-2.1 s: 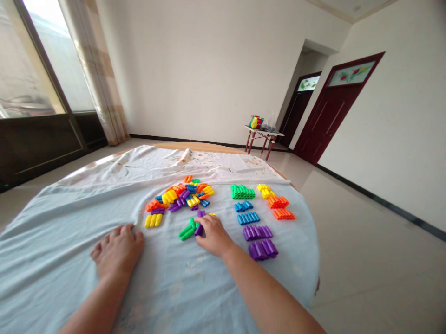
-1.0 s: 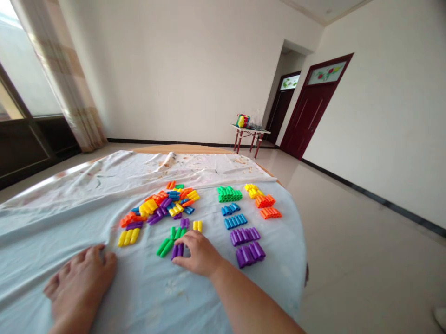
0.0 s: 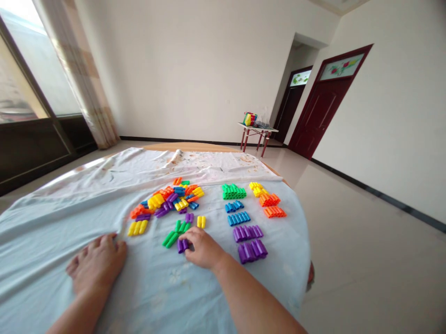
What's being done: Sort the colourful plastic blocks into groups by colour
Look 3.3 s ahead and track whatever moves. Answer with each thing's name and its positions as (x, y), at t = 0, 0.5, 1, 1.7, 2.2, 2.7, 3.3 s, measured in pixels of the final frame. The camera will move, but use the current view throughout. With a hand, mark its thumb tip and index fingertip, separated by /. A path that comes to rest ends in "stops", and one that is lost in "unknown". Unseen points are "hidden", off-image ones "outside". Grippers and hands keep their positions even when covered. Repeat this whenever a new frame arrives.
purple plastic block: (184, 245) (186, 233) (253, 223) (253, 231) stops
purple plastic block: (190, 218) (190, 218) (190, 218) (190, 218) (187, 221) (185, 227) (186, 229)
right hand: (186, 251)/(176, 241) (191, 242)/(185, 226) (258, 231)/(249, 217) (234, 217)/(227, 209) (191, 225)/(182, 217) (178, 233)/(187, 225) (186, 236)/(181, 226)

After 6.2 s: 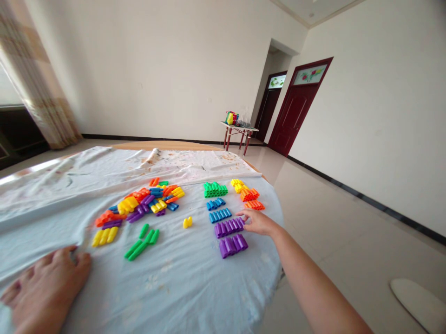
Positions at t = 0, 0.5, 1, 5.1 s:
right hand: (246, 227)/(235, 215) (248, 223)/(237, 213) (205, 221)/(196, 215) unknown

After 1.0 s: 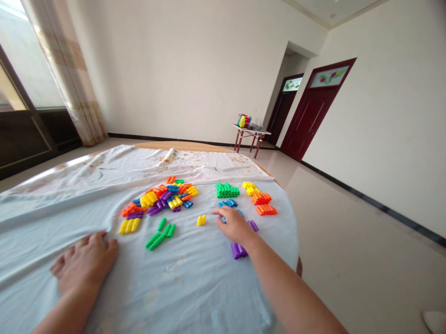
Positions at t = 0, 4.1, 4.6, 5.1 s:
small yellow plastic block: (201, 221) hidden (251, 184) (250, 184)

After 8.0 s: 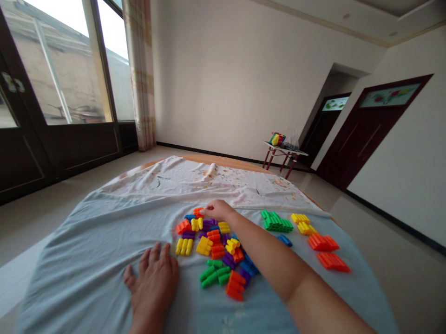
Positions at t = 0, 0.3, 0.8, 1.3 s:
pile of mixed colourful blocks: (217, 244) (211, 242) (216, 264) (218, 257)
small orange plastic block: (224, 206) (227, 209) (227, 209) (220, 218)
right hand: (199, 215)/(205, 215) (179, 227)/(187, 214) (192, 256)/(190, 244) (215, 225)/(215, 222)

